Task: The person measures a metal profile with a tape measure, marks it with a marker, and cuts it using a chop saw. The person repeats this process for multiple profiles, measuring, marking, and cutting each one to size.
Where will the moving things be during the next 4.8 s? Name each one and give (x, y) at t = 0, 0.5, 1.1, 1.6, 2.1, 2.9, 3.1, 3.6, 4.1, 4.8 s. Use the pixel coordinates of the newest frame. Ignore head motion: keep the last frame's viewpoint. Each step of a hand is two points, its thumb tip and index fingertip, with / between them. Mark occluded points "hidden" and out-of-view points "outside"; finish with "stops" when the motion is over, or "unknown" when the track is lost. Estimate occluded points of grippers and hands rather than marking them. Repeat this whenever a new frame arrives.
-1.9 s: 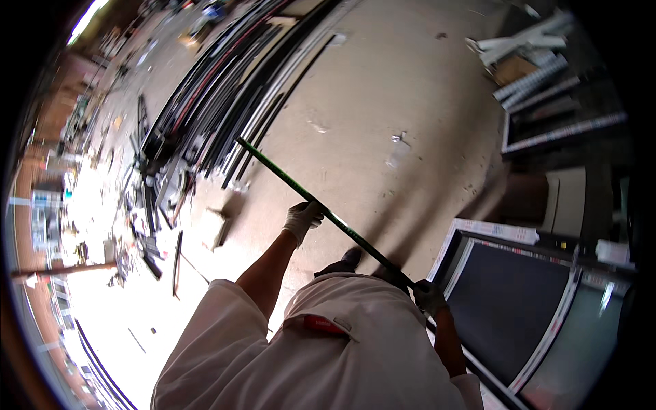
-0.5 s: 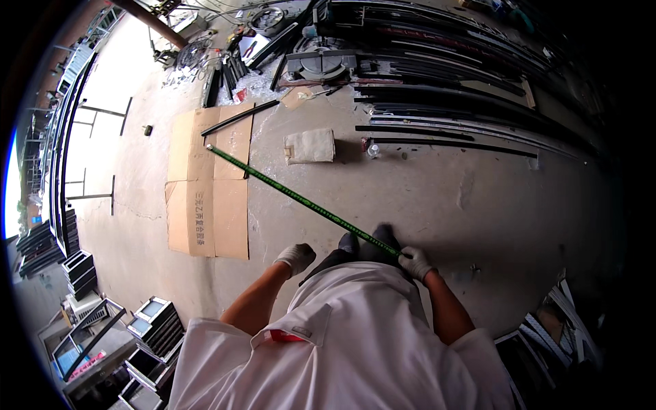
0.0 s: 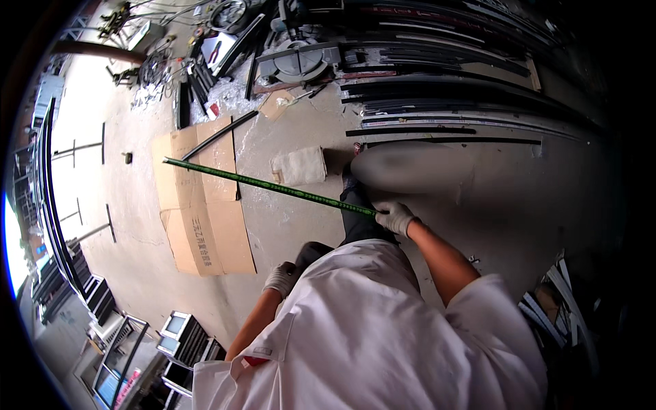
green tape measure with black case: (275, 188) (251, 156) (230, 98) (240, 86) (307, 61) (324, 33) (313, 34) (257, 37) (234, 55) (241, 52)
left hand: (300, 271)/(295, 270) (252, 210)/(251, 207) (209, 146)/(211, 151) (226, 147)/(230, 156) (230, 126)/(231, 131) (270, 75)/(271, 76) (267, 73)/(268, 73) (263, 69)/(264, 69) (259, 64)/(262, 65) (263, 62)/(266, 64)
right hand: (377, 216)/(377, 214) (352, 173)/(353, 172) (299, 127)/(304, 133) (327, 101)/(329, 110) (346, 91)/(347, 100) (324, 44)/(323, 45) (315, 47)/(314, 49) (292, 65)/(292, 66) (283, 72)/(285, 73) (276, 70)/(278, 72)

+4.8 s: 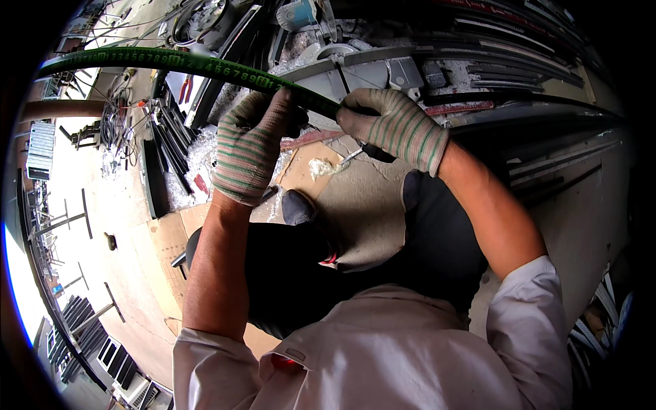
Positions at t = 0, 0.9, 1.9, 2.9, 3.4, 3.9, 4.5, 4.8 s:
green tape measure with black case: (210, 68) (211, 72) (208, 77) (529, 167) (508, 195) (504, 196) (490, 199) (496, 198)
left hand: (288, 94)/(299, 99) (300, 103)/(308, 107) (303, 109)/(311, 114) (255, 104)/(266, 103) (258, 111)/(264, 114) (261, 118)/(264, 125) (278, 128)/(277, 134) (274, 140)/(274, 147)
right hand: (336, 118)/(337, 123) (333, 120)/(336, 123) (328, 121)/(332, 125) (496, 182)/(483, 177) (456, 215)/(452, 212) (444, 214)/(440, 212) (412, 221)/(421, 216) (431, 215)/(426, 211)

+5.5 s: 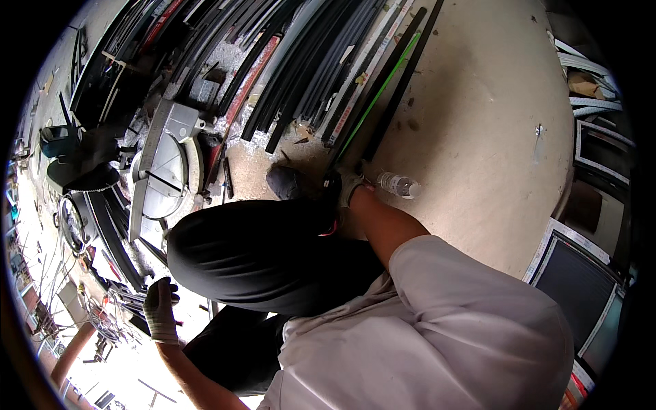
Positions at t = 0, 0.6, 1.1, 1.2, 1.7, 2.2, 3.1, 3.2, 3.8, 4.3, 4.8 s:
green tape measure with black case: (375, 97) (377, 92) (379, 88) (377, 89) (382, 94) (320, 16) (157, 261) (172, 265) (155, 328) (172, 275) (185, 257)
left hand: (162, 282)/(169, 280) (164, 283)/(171, 283) (165, 281)/(172, 280) (165, 282)/(171, 281) (168, 280)/(174, 280) (173, 278)/(172, 274) (162, 298)/(158, 290) (160, 297)/(156, 288) (163, 280)/(164, 278) (169, 278)/(171, 277) (164, 281)/(161, 276)
right hand: (337, 167)/(328, 169) (338, 161)/(332, 161) (334, 171)/(333, 169) (330, 180)/(332, 173) (345, 160)/(340, 160) (338, 134)/(334, 141) (183, 180)/(190, 164) (182, 199)/(187, 181) (183, 251)/(186, 230) (215, 220)/(208, 200) (225, 185)/(215, 173)

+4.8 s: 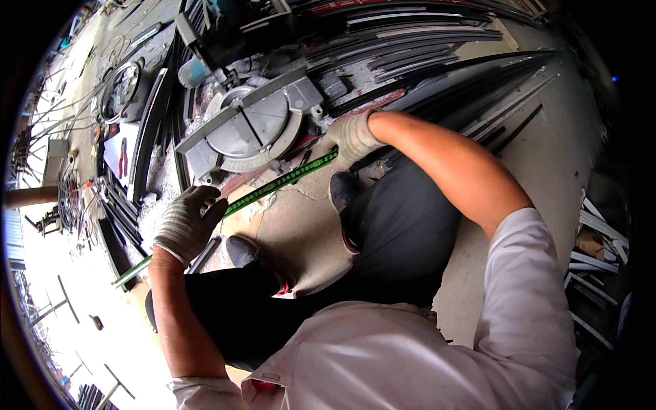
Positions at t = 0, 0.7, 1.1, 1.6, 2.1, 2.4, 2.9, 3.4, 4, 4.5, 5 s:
green tape measure with black case: (246, 200) (202, 215) (196, 222) (174, 247) (175, 251) (176, 257) (175, 261) (186, 243) (239, 219) (250, 218) (254, 207)
left hand: (222, 204)/(217, 198) (220, 237)/(212, 223) (152, 226)/(150, 218) (225, 248)/(226, 235) (239, 251)/(244, 227) (235, 255)/(242, 226) (230, 261)/(237, 234) (232, 254)/(238, 240) (222, 246)/(215, 231) (229, 235)/(225, 222) (229, 226)/(224, 216)
right hand: (340, 169)/(325, 155) (321, 156)/(316, 147) (323, 151)/(319, 141) (313, 152)/(310, 143) (309, 161)/(304, 145) (306, 165)/(296, 149) (303, 167)/(291, 152) (305, 162)/(301, 151) (306, 195)/(299, 189) (307, 190)/(307, 190) (302, 185)/(303, 185)

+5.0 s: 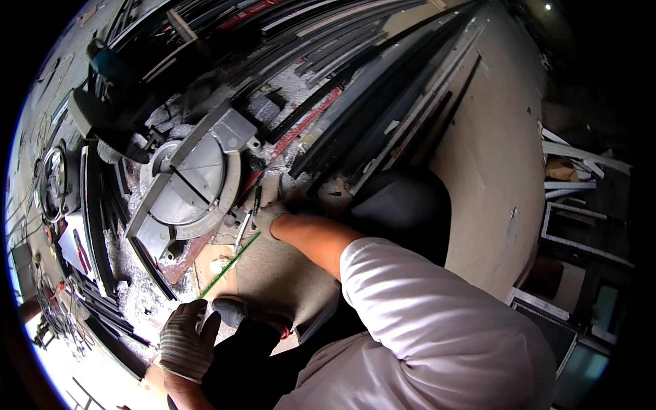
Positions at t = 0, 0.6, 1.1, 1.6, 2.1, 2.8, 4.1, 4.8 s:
green tape measure with black case: (226, 269) (232, 282) stops
long black metal profile: (454, 113) (454, 113) (454, 113) (454, 113) (449, 144) (451, 129) (353, 94) (337, 142)
left hand: (213, 316)/(203, 306) (202, 311)/(198, 302) (198, 310)/(193, 303) (199, 307)/(195, 302) (199, 304)/(196, 301) (201, 303)/(196, 298) (188, 309)/(182, 282) (150, 294)/(158, 283)
right hand: (263, 223)/(264, 221) (249, 120)/(255, 118) (366, 180)/(365, 185) (375, 214)/(373, 223) (378, 213)/(375, 221) (381, 182)/(377, 183) (232, 185)/(218, 200) (191, 261)/(186, 272)

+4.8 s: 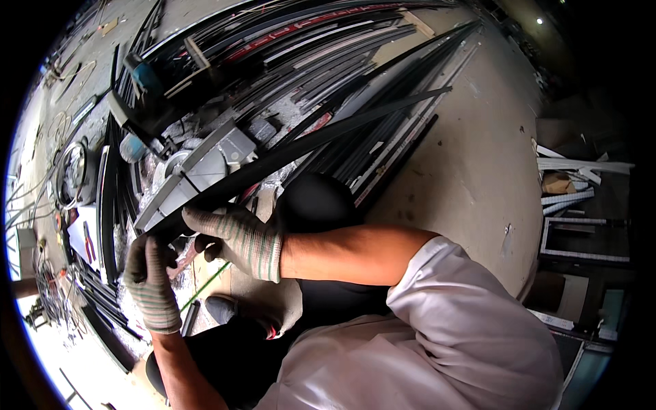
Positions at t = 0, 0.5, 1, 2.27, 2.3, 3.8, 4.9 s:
green tape measure with black case: (210, 280) (210, 280) (210, 280) (210, 280) (210, 280) (198, 287) (152, 265)
long black metal profile: (308, 143) (309, 130) (249, 137) (175, 241) (175, 242) (146, 245) (155, 250)
left hand: (152, 241)/(159, 238) (89, 270)/(101, 265) (73, 320)/(76, 310) (122, 321)/(130, 318) (122, 321)/(130, 319) (122, 297)/(131, 298) (159, 263)/(143, 257)
right hand: (190, 207)/(184, 224) (225, 153)/(222, 171) (294, 92)/(287, 97) (245, 153)/(250, 156) (245, 154)/(250, 157) (275, 237)/(268, 221) (240, 179)/(236, 178)

